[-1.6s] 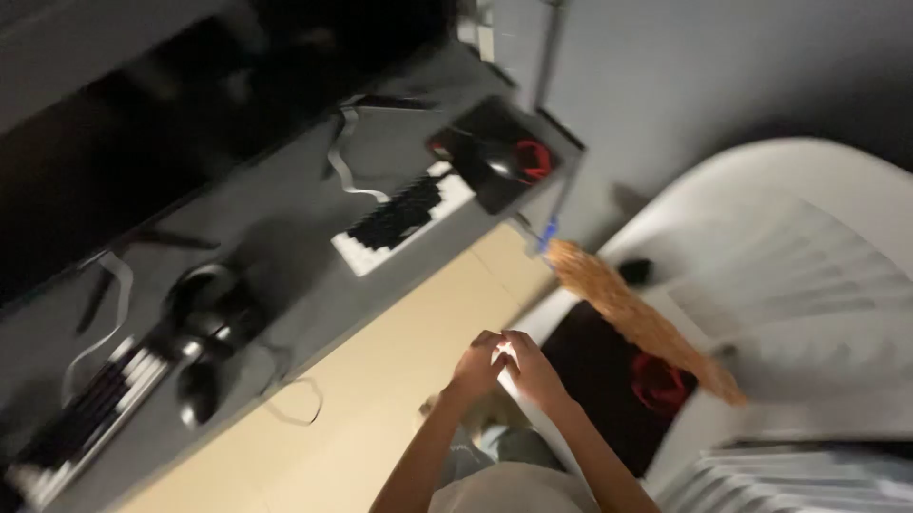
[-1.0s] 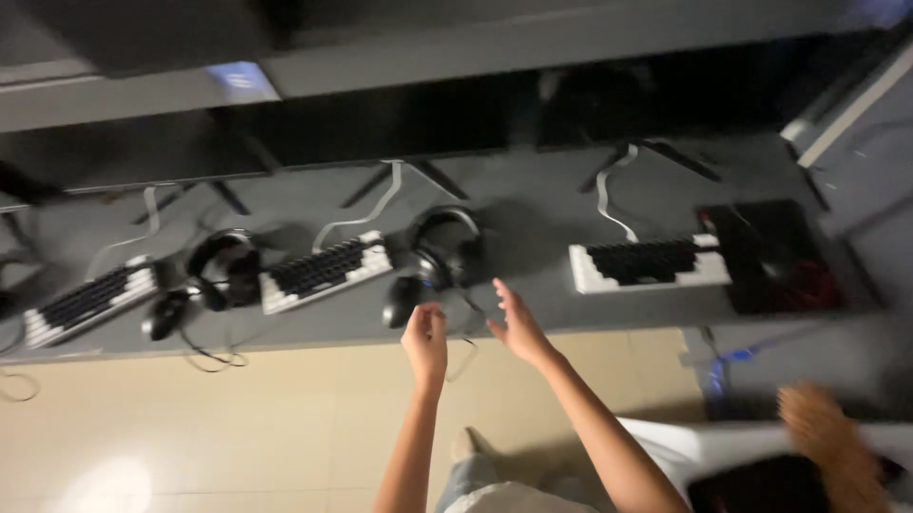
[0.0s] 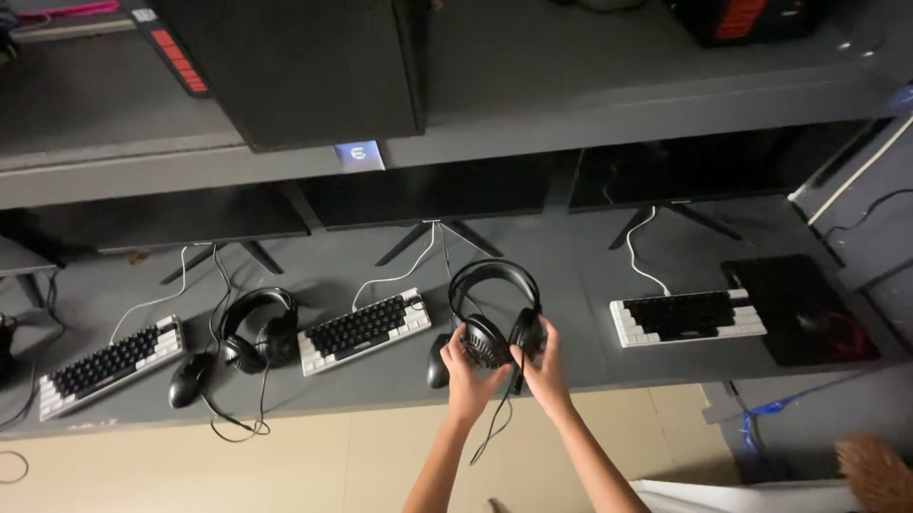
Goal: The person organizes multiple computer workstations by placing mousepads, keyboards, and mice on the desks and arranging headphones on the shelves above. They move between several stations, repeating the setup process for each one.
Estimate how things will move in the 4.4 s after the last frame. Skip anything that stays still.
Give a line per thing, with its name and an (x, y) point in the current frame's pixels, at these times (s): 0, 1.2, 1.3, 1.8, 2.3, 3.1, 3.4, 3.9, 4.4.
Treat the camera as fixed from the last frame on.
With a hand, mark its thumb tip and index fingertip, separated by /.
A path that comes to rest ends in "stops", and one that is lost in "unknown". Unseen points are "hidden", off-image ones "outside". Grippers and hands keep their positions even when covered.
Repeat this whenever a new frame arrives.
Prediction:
black headphones: (496, 316) (600, 1) (597, 0) outside (579, 53) hidden hidden hidden hidden
black mousepad with red logo: outside outside outside outside outside outside outside outside (741, 495)
left hand: (509, 367)/(462, 325) (587, 102)/(515, 5) (589, 81)/outside (567, 71)/outside (719, 384)/(736, 357) outside outside outside (662, 477)/(667, 467)
right hand: (514, 347)/(540, 318) (605, 87)/(698, 2) (605, 65)/outside (611, 60)/outside (718, 366)/(722, 332) outside outside outside outside/(728, 506)

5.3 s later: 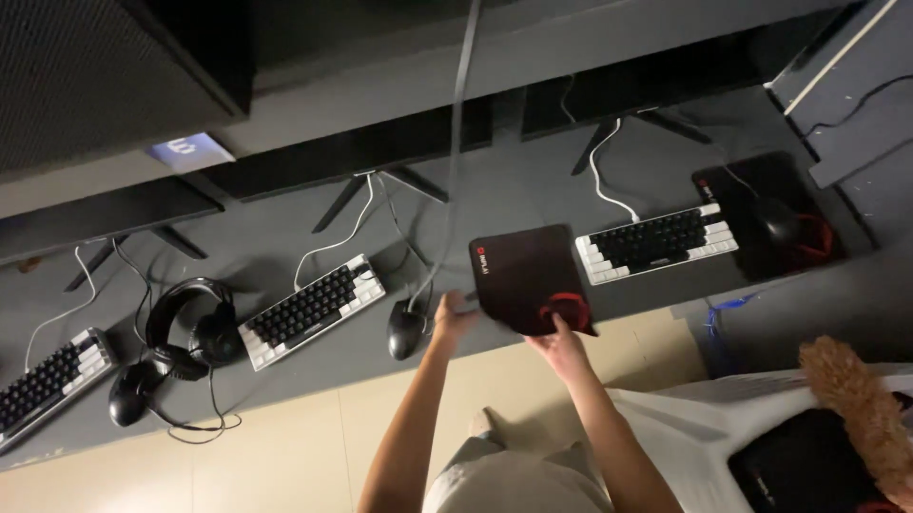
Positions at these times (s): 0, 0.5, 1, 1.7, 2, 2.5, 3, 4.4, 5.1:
black mousepad with red logo: (531, 281) (492, 275) (476, 284) (461, 278) (458, 278) (445, 278) (448, 281) (432, 312) (432, 312)
black wired mouse: (405, 329) (405, 329) (405, 329) (405, 329) (405, 329) (405, 329) (405, 329) (454, 298) (482, 295)
left hand: (474, 308)/(462, 289) (464, 315)/(449, 304) (450, 330)/(436, 315) (440, 339)/(441, 324) (443, 341)/(445, 329) (458, 345)/(459, 335) (465, 344)/(464, 344) (473, 312)/(442, 289) (488, 321)/(479, 285)
right hand: (550, 318)/(531, 320) (506, 317)/(501, 312) (538, 300)/(540, 294) (534, 307)/(542, 296) (536, 312)/(540, 304) (512, 327)/(511, 316) (493, 337)/(491, 332) (471, 304)/(473, 288) (483, 307)/(496, 266)

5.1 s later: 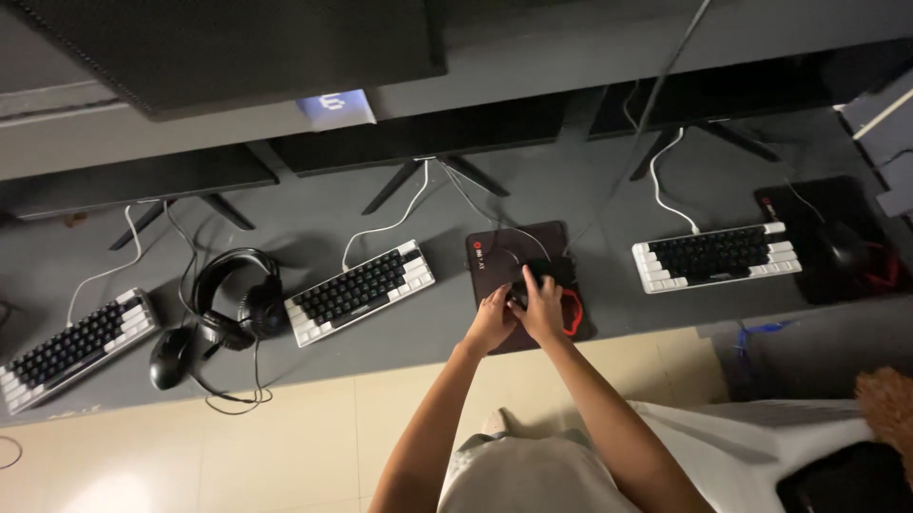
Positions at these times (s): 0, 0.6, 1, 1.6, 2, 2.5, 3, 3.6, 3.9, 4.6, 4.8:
black wired mouse: (524, 292) (529, 305) (536, 342) (536, 342) (536, 342) (536, 342) (513, 326) (516, 316) (580, 296) stops
black and white keyboard: (359, 292) (359, 292) (359, 292) (359, 292) (359, 292) (359, 292) (359, 292) (359, 292) (359, 292) (440, 297) (449, 303)
left hand: (516, 319)/(509, 282) (502, 322)/(498, 304) (492, 298)/(476, 287) (478, 280)/(478, 280) (449, 266)/(451, 266) (455, 289)/(462, 292) (489, 323)/(493, 325) (477, 334)/(483, 330) (433, 324)/(425, 314) (409, 332)/(378, 332) (412, 330)/(385, 327)
right hand: (510, 305)/(528, 264) (508, 289)/(514, 265) (496, 274)/(496, 259) (504, 284)/(505, 279) (515, 275)/(520, 273) (514, 311)/(511, 285) (505, 345)/(509, 293) (513, 329)/(521, 299) (489, 320)/(493, 290) (507, 291)/(517, 273) (518, 309)/(530, 288)

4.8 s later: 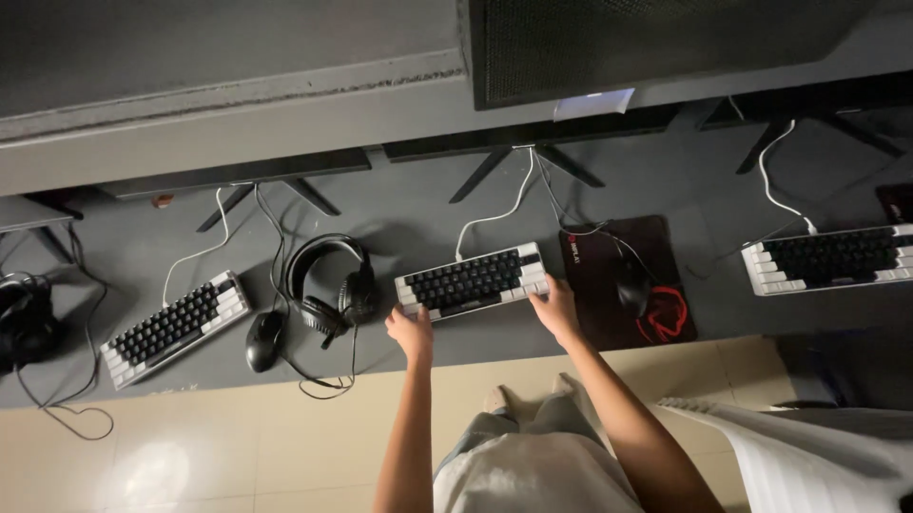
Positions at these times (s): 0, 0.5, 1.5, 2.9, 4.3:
black and white keyboard: (472, 284) (477, 283) (487, 284) (442, 286) (511, 267)
left hand: (423, 306)/(397, 301) (426, 304)/(402, 295) (432, 307)/(408, 296) (387, 306)/(363, 293) (743, 438)/(749, 431)
right hand: (529, 292)/(543, 272) (541, 305)/(555, 286) (551, 300)/(562, 284) (498, 306)/(509, 285) (796, 470)/(804, 461)

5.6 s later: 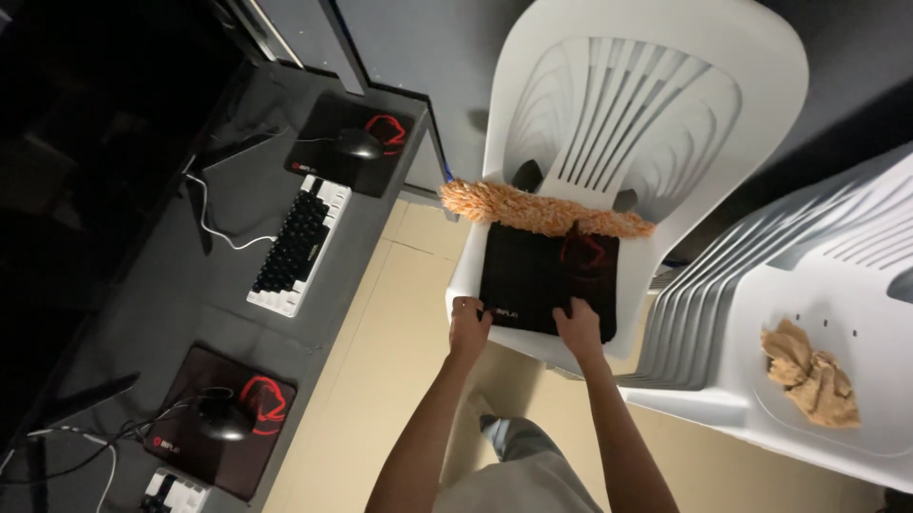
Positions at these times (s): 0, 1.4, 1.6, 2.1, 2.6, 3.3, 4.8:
left hand: (487, 310)/(479, 302) (396, 395)/(396, 380) (254, 449)/(252, 429) outside outside outside unknown
right hand: (557, 306)/(567, 303) (412, 384)/(402, 355) (262, 458)/(230, 427) outside outside outside unknown

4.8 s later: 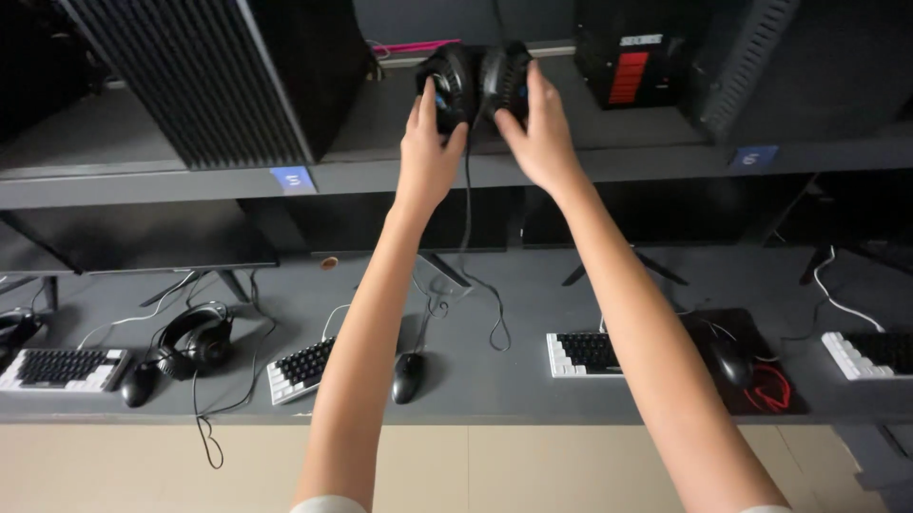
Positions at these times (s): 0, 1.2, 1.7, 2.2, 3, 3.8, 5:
black headphones: (475, 86) hidden hidden hidden hidden hidden (439, 156)
black mousepad with red logo: outside outside outside outside (607, 486) (413, 372) (406, 364)
left hand: (462, 126)/(425, 75) outside outside outside (571, 449)/(562, 436) (369, 383)/(357, 368) (366, 403)/(363, 395)
right hand: (500, 111)/(538, 56) outside outside outside outside (390, 433)/(397, 437) (450, 391)/(455, 374)

